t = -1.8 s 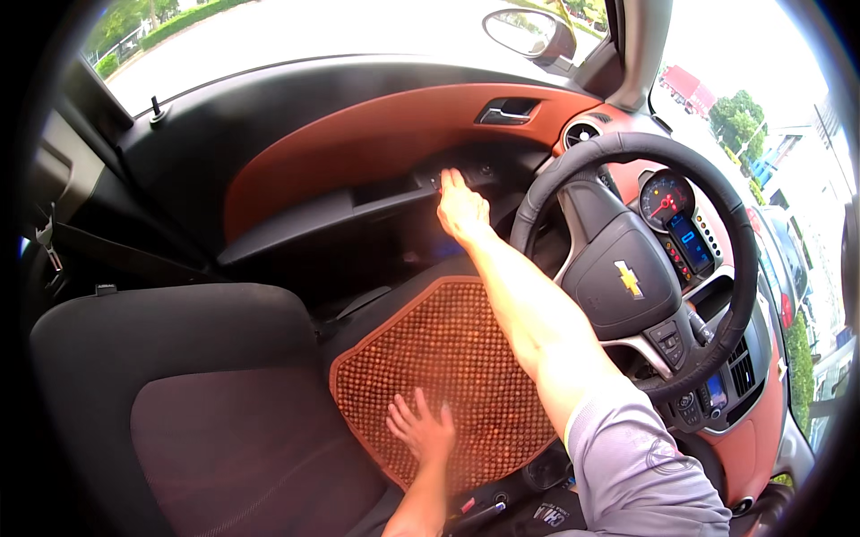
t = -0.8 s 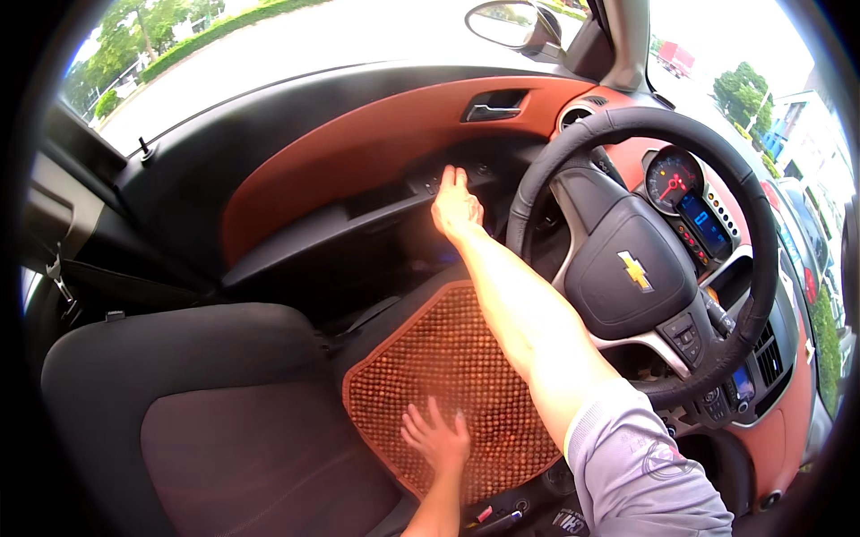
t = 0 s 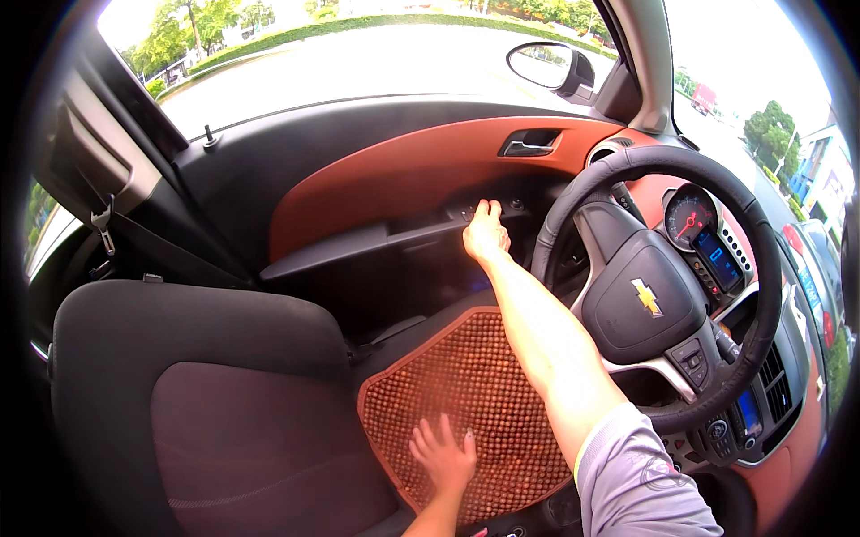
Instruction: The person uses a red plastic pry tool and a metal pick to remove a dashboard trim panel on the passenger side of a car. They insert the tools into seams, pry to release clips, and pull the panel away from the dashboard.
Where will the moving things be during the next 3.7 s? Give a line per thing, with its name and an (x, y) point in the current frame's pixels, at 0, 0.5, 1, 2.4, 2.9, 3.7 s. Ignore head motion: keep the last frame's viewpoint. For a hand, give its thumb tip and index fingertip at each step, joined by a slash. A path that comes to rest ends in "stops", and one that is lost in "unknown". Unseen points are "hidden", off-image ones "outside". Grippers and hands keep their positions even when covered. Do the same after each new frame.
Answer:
red plastic pry tool: hidden hidden hidden (511, 483) (685, 374) (641, 412)
left hand: (469, 437)/(442, 419) (455, 430)/(429, 412) (440, 428)/(420, 411) (444, 416)/(417, 400) (450, 413)/(425, 397) (451, 415)/(427, 398)
right hand: (477, 227)/(484, 205) (453, 226)/(466, 201) (465, 224)/(477, 197) (491, 479)/(522, 492) (682, 360)/(666, 381) (662, 346)/(650, 364)

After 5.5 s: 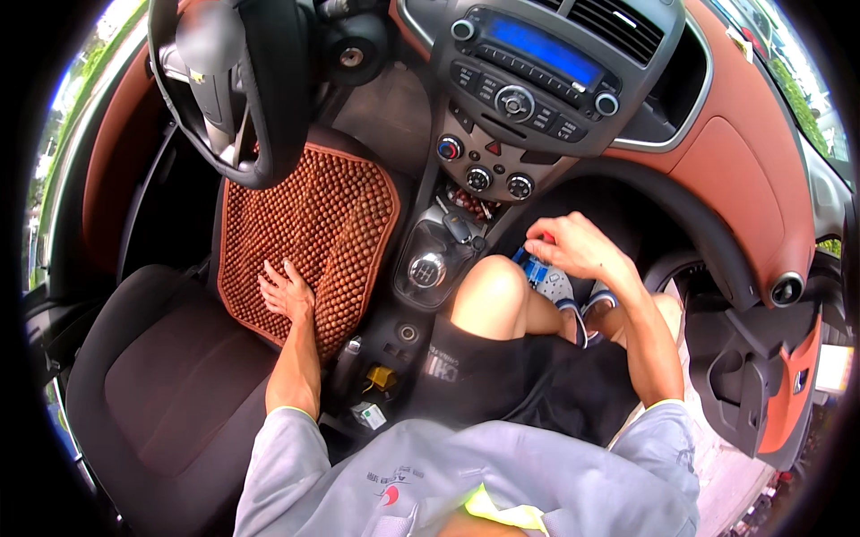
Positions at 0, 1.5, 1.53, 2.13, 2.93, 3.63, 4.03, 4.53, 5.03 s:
red plastic pry tool: (548, 239) (617, 194) (619, 179) (618, 147) (608, 142) (602, 152) (616, 161) (644, 214) (632, 231)
left hand: (288, 263)/(265, 263) (271, 236)/(267, 257) (271, 228)/(269, 243) (447, 125)/(453, 119) (447, 144)/(470, 140) (455, 150)/(468, 142) (553, 141)/(559, 125) (648, 152)/(640, 117) (648, 147)/(640, 124)
right hand: (531, 245)/(533, 237) (625, 211)/(614, 206) (627, 198)/(615, 197) (621, 163)/(602, 174) (613, 164)/(603, 181) (613, 170)/(600, 184) (628, 177)/(620, 195) (636, 211)/(633, 220) (622, 224)/(626, 230)

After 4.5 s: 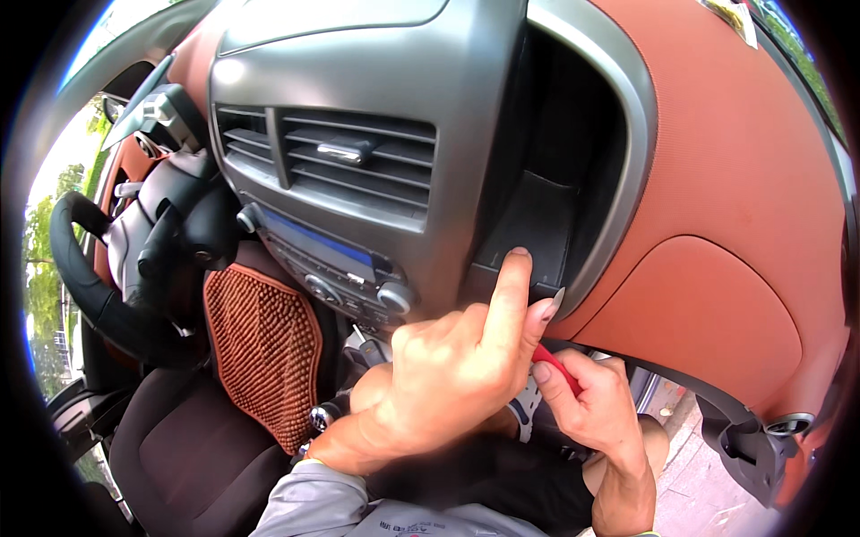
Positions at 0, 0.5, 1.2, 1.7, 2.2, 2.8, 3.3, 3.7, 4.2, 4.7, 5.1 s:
red plastic pry tool: (555, 367) (548, 377) (478, 362) (489, 353) (478, 348) (476, 341) (464, 339) (462, 334) (462, 331) stops
black rubber liner mat: (535, 226) (540, 222) (551, 224) hidden hidden hidden (541, 219) (536, 236) (528, 258) (515, 245) hidden
left hand: (536, 305)/(518, 250) (533, 300)/(524, 257) (465, 232)/(462, 219) (514, 231)/(523, 227) (474, 226)/(481, 218) (443, 232)/(469, 221) (431, 247)/(455, 237) (461, 222)/(469, 223) (517, 255)/(534, 248) (443, 231)/(472, 231) (467, 238)/(483, 227)
right hand: (535, 371)/(541, 373) (529, 373)/(544, 373) (487, 383)/(517, 389) (493, 374)/(525, 382) (485, 369)/(517, 377) (482, 359)/(512, 368) (473, 356)/(500, 360) (470, 352)/(496, 355) (467, 349)/(494, 355) (465, 346)/(492, 352) (467, 343)/(491, 348)

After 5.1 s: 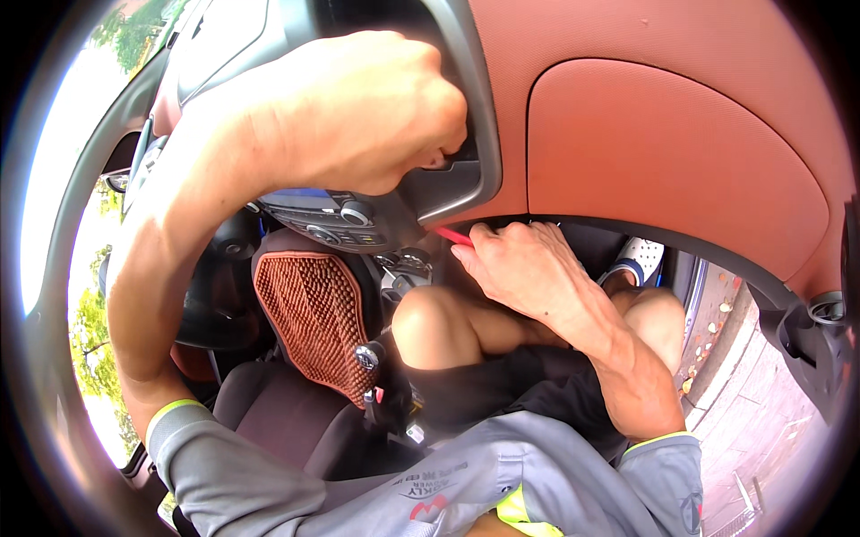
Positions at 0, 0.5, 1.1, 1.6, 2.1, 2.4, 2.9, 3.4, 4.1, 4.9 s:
red plastic pry tool: (454, 238) (457, 234) (452, 251) (457, 298) (438, 365) (428, 392) (462, 341) (461, 297) (454, 290) (477, 232)
black rubber liner mat: hidden hidden hidden hidden hidden hidden hidden hidden (428, 149) (461, 135)
left hand: (404, 152)/(414, 138) (419, 143)/(414, 135) (439, 98)/(422, 92) (414, 85)/(413, 76) (393, 86)/(390, 83) (389, 78)/(390, 75) (423, 91)/(418, 82) (445, 108)/(431, 89) (435, 124)/(428, 120) (429, 140)/(422, 112)
right hand: (465, 251)/(493, 253) (465, 247)/(493, 245) (461, 266)/(491, 262) (483, 312)/(498, 308) (480, 378)/(479, 374) (474, 399)/(474, 395) (490, 351)/(499, 347) (490, 312)/(497, 310) (467, 306)/(489, 302) (470, 247)/(476, 265)

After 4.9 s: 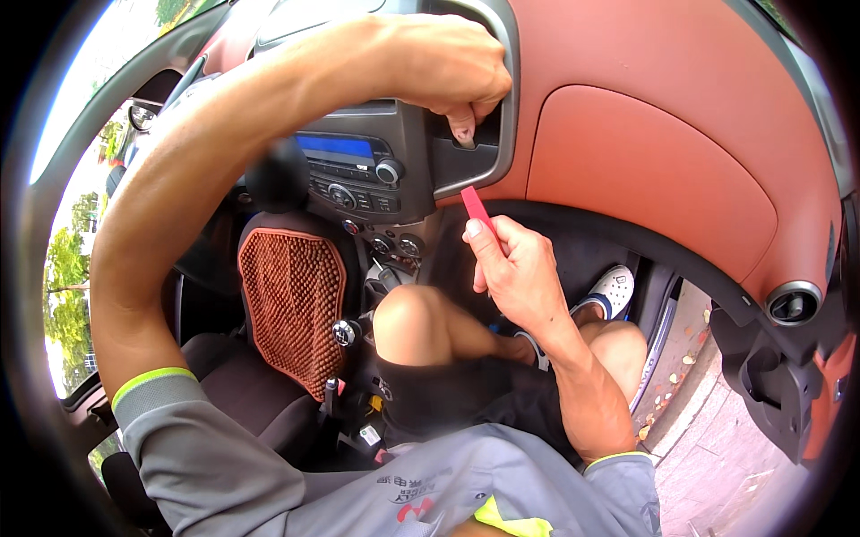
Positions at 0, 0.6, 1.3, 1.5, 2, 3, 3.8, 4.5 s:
red plastic pry tool: (478, 213) (480, 204) (564, 155) (504, 139) (469, 132) (461, 139) (459, 142) (474, 129)
black rubber liner mat: (484, 132) (482, 144) (477, 120) (477, 120) (477, 120) (468, 117) (471, 119) (491, 109)
left hand: (459, 131)/(458, 110) (469, 128)/(460, 108) (515, 248)/(502, 254) (588, 307)/(582, 305) (568, 301)/(576, 295) (554, 299)/(571, 288) (573, 306)/(586, 292) (560, 282)/(569, 264)
right hand: (472, 221)/(471, 245) (473, 215)/(474, 237) (560, 176)/(560, 154) (542, 155)/(555, 144) (515, 121)/(525, 105) (517, 137)/(511, 111) (513, 159)/(507, 142) (532, 153)/(514, 116)

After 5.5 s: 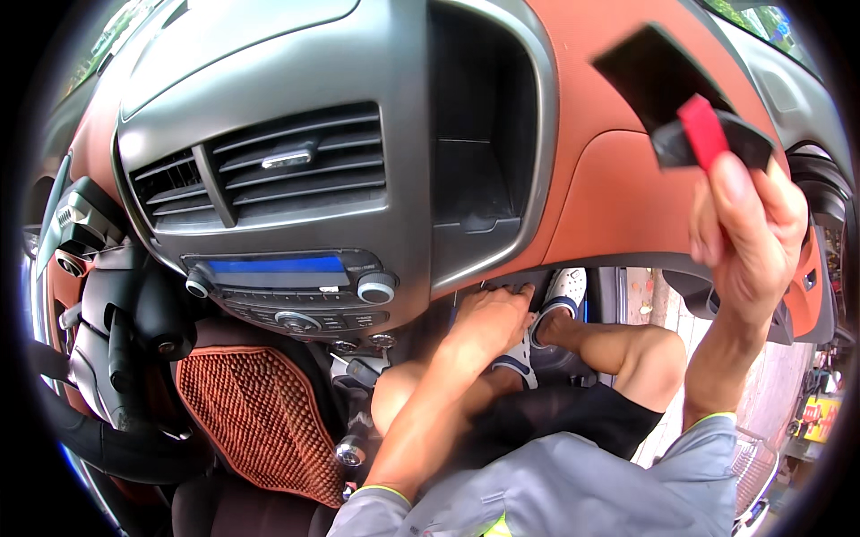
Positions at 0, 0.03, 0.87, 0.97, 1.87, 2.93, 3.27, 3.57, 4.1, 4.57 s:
red plastic pry tool: (703, 132) (722, 150) (691, 266) (697, 265) (694, 243) (687, 226) (672, 191) (667, 177) (662, 169) (654, 186)
black rubber liner mat: (672, 97) (691, 109) (653, 225) (660, 226) (654, 209) (650, 192) (639, 171) (632, 161) (625, 160) (622, 164)
left hand: (526, 316)/(522, 291) (527, 317)/(522, 292) (536, 317)/(543, 287) (544, 313)/(543, 295) (534, 251)/(494, 214) (502, 278)/(485, 223) (487, 265)/(463, 211) (480, 261)/(454, 207) (487, 254)/(450, 202) (470, 233)/(454, 205)
right hand: (714, 167)/(687, 141) (728, 183)/(704, 174) (687, 281)/(663, 249) (692, 282)/(666, 259) (702, 261)/(661, 270) (697, 241)/(662, 231) (685, 207)/(652, 202) (679, 209)/(649, 200) (674, 204)/(639, 180) (666, 215)/(635, 191)

